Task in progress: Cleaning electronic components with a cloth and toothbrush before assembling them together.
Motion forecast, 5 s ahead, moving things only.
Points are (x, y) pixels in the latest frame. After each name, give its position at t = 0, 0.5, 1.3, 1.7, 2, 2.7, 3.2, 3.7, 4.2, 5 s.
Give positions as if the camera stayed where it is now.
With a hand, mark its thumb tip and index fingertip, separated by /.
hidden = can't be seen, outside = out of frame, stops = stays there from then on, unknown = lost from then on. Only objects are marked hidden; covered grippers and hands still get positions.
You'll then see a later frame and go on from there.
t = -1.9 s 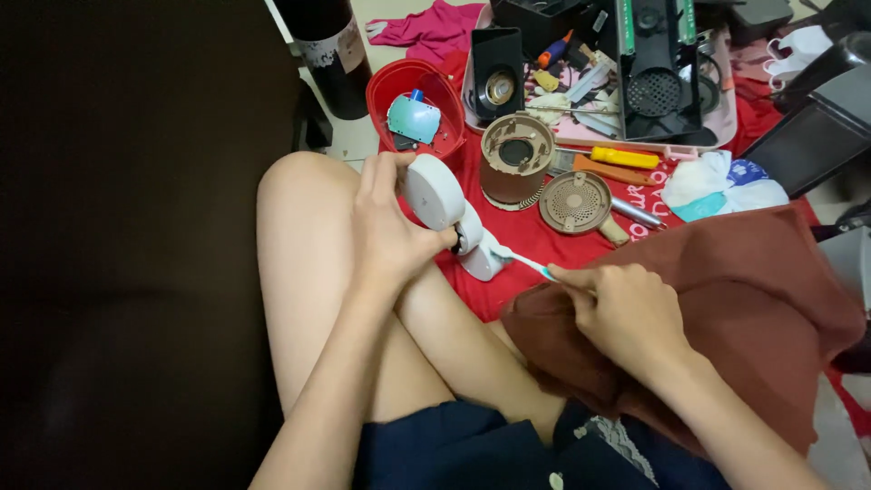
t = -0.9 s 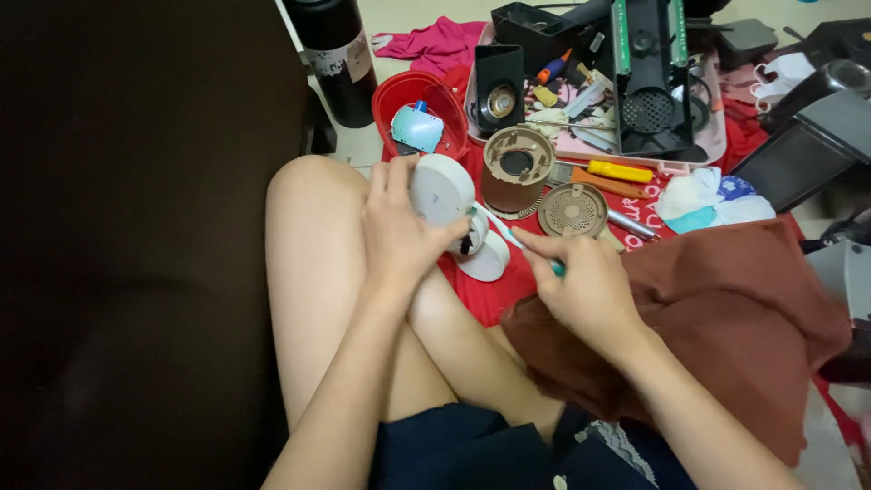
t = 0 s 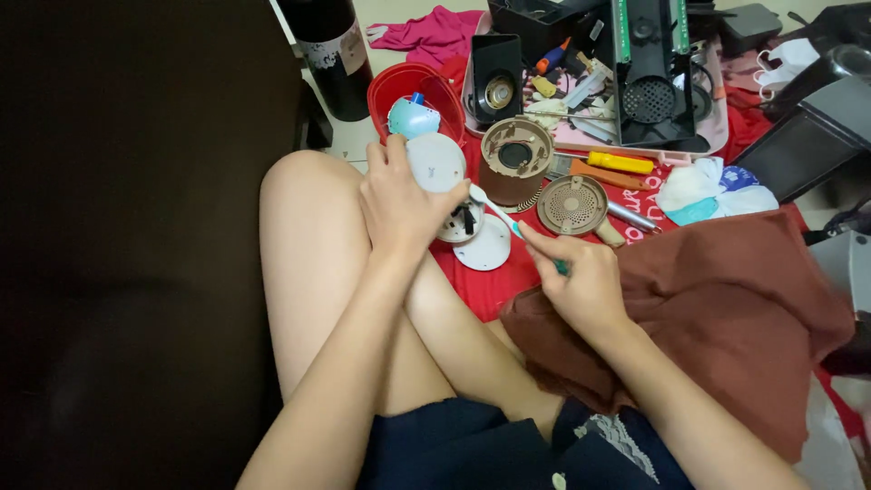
white and teal toothbrush: (516, 227) (504, 216) (502, 237) (489, 244) (515, 241) (504, 268) (523, 267) (565, 230) (568, 253) (547, 248)
right hand: (531, 253)/(519, 230) (543, 236)/(514, 225) (548, 257)/(519, 243) (523, 257)/(491, 247) (569, 252)/(535, 245) (548, 266)/(522, 272) (574, 263)/(543, 265) (620, 242)/(582, 222) (618, 259)/(585, 247) (590, 259)/(566, 243)

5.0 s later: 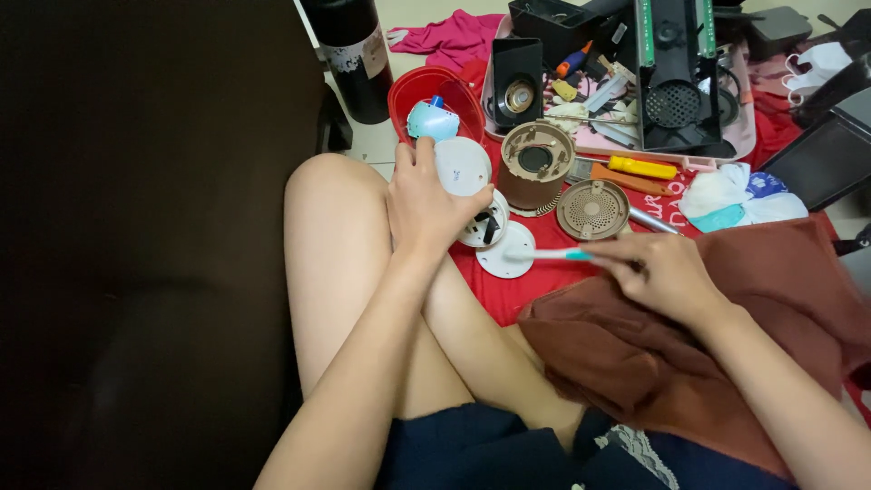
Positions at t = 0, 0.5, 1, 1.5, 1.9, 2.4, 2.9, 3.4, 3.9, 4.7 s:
white three-disc folding speaker: (485, 220) (488, 221) (496, 208) (505, 206) (505, 198) (514, 200) (534, 194) (553, 178) (562, 209) (578, 234)
white and teal toothbrush: (572, 255) (530, 261) (752, 209) (696, 166) (691, 107) (822, 135) outside stops
brown cloth: (687, 343) (687, 343) (687, 343) (687, 343) (687, 343) (687, 343) (711, 337) (712, 240) (671, 271) (619, 320)
left hand: (486, 190)/(435, 148) (497, 192)/(434, 152) (490, 179)/(436, 149) (499, 178)/(441, 148) (496, 177)/(439, 150) (501, 174)/(446, 157) (503, 165)/(456, 171) (508, 165)/(468, 205) (524, 191)/(491, 221) (537, 205)/(503, 235)
right hand: (610, 266)/(586, 249) (566, 267)/(545, 261) (763, 232)/(746, 229) (708, 195)/(690, 202) (696, 147)/(686, 147) outside (815, 302)/(858, 351) (778, 164)/(767, 166) (805, 172)/(808, 186) (648, 170)/(652, 204)

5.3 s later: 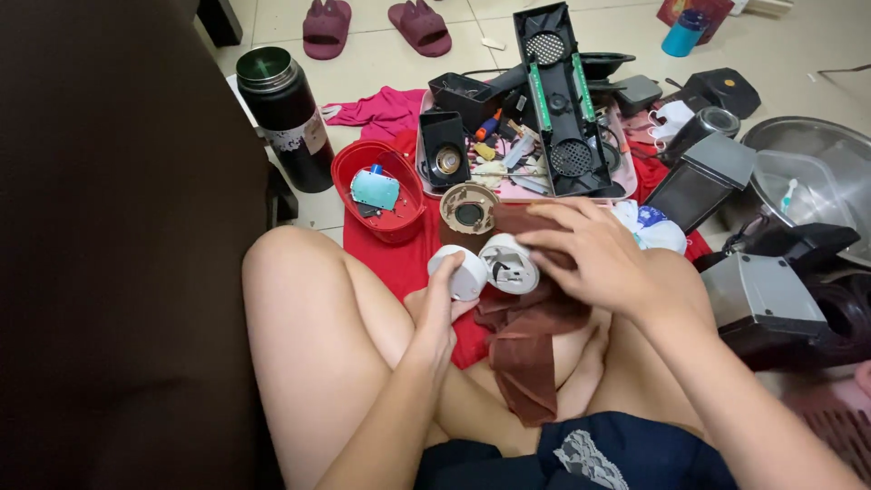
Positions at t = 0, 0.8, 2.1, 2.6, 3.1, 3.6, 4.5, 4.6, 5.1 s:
white three-disc folding speaker: (509, 265) (519, 210) (421, 188) (517, 246) (535, 235) (592, 225) (630, 212) (619, 209) (489, 253)
brown cloth: (533, 320) (524, 293) (475, 296) (523, 311) (504, 332) (509, 295) (530, 280) (518, 275) (434, 286)
left hand: (464, 249)/(450, 277) (507, 243)/(446, 244) (472, 232)/(461, 251) (509, 315)/(456, 290) (522, 306)/(465, 278) (524, 325)/(515, 297) (435, 294)/(434, 296) (443, 295)/(438, 304) (427, 259)/(447, 261)
right hand: (538, 254)/(526, 244) (624, 199)/(573, 225) (476, 233)/(480, 221) (613, 218)/(596, 186) (609, 215)/(545, 212) (633, 210)/(603, 204) (668, 203)/(633, 184) (655, 200)/(633, 183) (500, 249)/(476, 240)

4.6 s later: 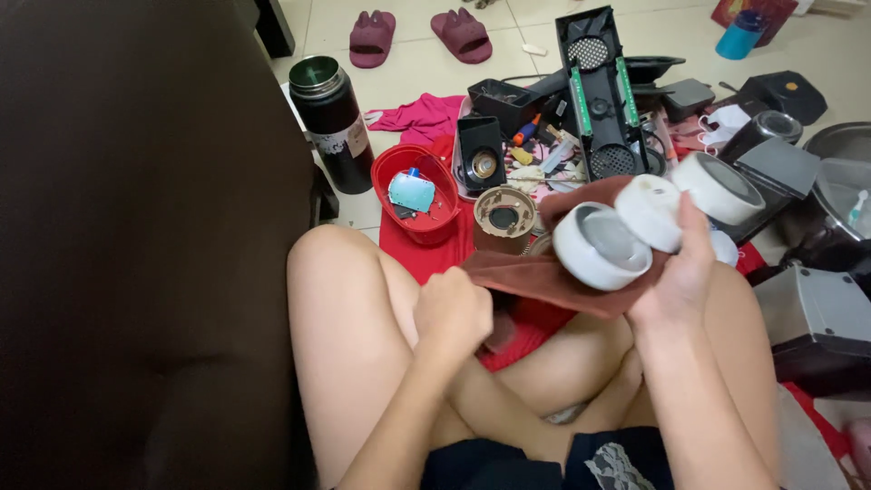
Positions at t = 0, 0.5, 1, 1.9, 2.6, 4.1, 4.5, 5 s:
white three-disc folding speaker: (652, 212) (515, 253) (493, 296) (489, 287) (469, 240) (482, 276) (490, 256) (476, 249)
brown cloth: (544, 276) (460, 284) (448, 289) (437, 274) (595, 266) (508, 319) (502, 285) (493, 299)
left hand: (469, 294)/(464, 304) (454, 258)/(474, 260) (446, 257)/(458, 254) (437, 235)/(436, 229) (400, 220)/(418, 224) (456, 256)/(457, 251) (474, 228)/(453, 248) (454, 233)/(437, 253)
right hand: (690, 203)/(667, 185) (527, 249)/(504, 241) (504, 285)/(484, 301) (578, 254)/(579, 241) (723, 237)/(716, 239) (507, 262)/(515, 299) (500, 293)/(567, 252) (510, 282)/(523, 284)

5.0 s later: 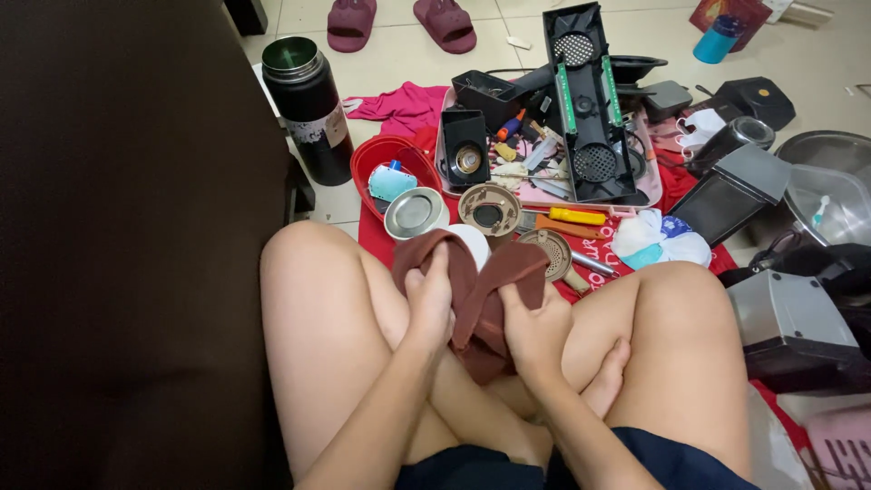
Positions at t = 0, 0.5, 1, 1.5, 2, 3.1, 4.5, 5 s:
white three-disc folding speaker: (467, 249) (467, 247) (479, 267) (427, 247) (445, 239) (418, 212) (505, 288) (552, 296)
brown cloth: (483, 299) (563, 285) (463, 257) (522, 307) (558, 276) (466, 280) (511, 325) (538, 322)
left hand: (445, 232)/(426, 252) (428, 228)/(429, 243) (457, 249)/(456, 255) (427, 220)/(428, 230) (429, 224)/(421, 233) (429, 240)/(437, 243) (460, 274)/(448, 239) (532, 260)/(496, 247)
right hand: (501, 283)/(513, 285) (630, 229)/(603, 226) (462, 286)/(476, 267) (623, 258)/(604, 269) (670, 234)/(679, 253) (494, 280)/(495, 263) (532, 303)/(555, 329) (575, 278)/(589, 320)

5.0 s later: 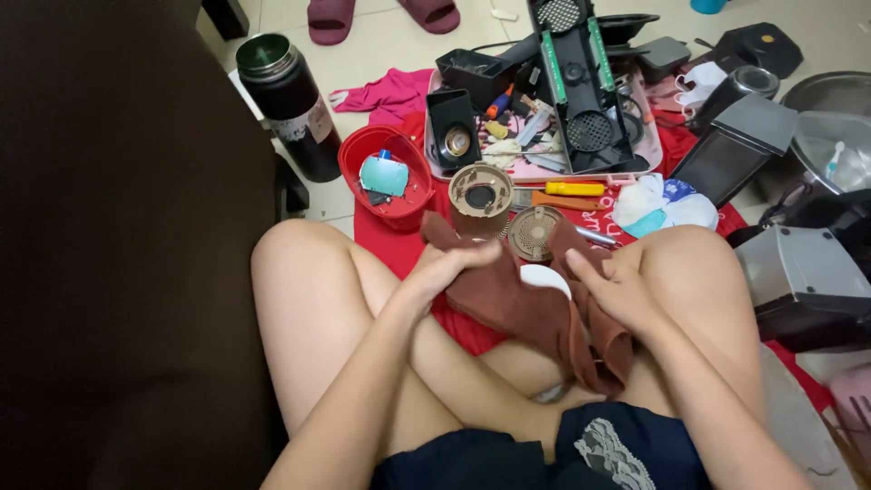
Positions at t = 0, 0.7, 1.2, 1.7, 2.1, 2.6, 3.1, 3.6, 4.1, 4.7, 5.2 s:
white three-disc folding speaker: (543, 279) (544, 285) (551, 277) (558, 269) (564, 263) (538, 258) (514, 253) (492, 248) (550, 266) (619, 288) (577, 288)
brown cloth: (531, 306) (544, 316) (511, 281) (524, 287) (547, 285) (522, 301) (520, 312) (521, 295) (530, 286) (540, 291) (549, 313)
left hand: (516, 245)/(483, 234) (516, 246)/(493, 230) (496, 255)/(476, 247) (501, 242)/(486, 233) (494, 237)/(488, 241) (519, 259)/(492, 249) (503, 245)/(488, 269) (515, 251)/(493, 246) (525, 238)/(480, 242) (489, 294)/(493, 272) (528, 374)/(512, 305)
right hand: (566, 258)/(583, 300) (612, 247)/(613, 277) (494, 294)/(513, 255) (525, 245)/(541, 264) (646, 178)/(611, 181) (514, 255)/(533, 266) (513, 259)/(535, 272) (541, 242)/(549, 256) (539, 222)/(541, 241) (517, 254)/(530, 258) (523, 268)/(566, 251)

